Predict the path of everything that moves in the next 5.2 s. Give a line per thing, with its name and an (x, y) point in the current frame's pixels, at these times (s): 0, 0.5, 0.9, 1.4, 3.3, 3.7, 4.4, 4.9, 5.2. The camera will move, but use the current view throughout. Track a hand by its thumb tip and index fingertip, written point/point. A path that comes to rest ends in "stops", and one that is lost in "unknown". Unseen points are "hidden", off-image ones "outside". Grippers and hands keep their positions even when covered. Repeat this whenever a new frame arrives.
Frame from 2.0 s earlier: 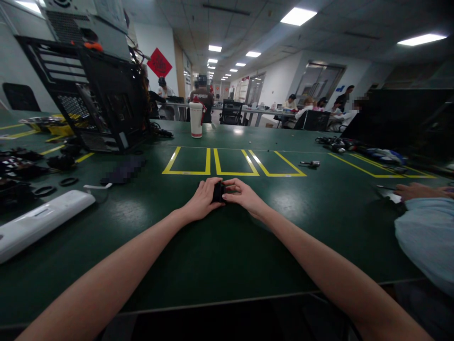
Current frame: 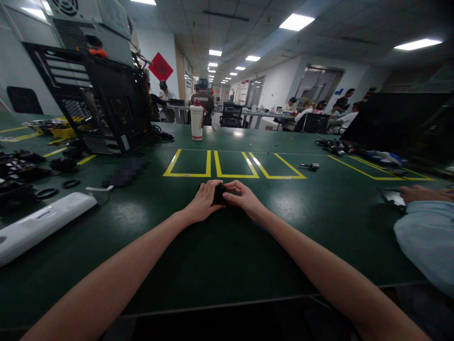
right hand: (225, 197)/(225, 188) (224, 202)/(226, 189) (225, 197)/(222, 188) (225, 199)/(223, 192) (282, 279)/(269, 268) (267, 265)/(256, 254) (220, 184)/(219, 180) (223, 199)/(223, 188) (223, 195)/(222, 188)

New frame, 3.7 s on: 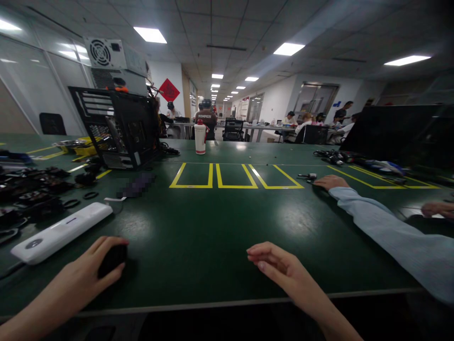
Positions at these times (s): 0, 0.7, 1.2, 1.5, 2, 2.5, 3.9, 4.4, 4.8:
right hand: (258, 263)/(250, 254) (220, 194)/(219, 191) (223, 207)/(223, 197) (223, 203)/(222, 197) (222, 204)/(221, 196) (221, 203)/(220, 196) (221, 206)/(222, 196) (221, 205)/(220, 196) (221, 201)/(220, 195)

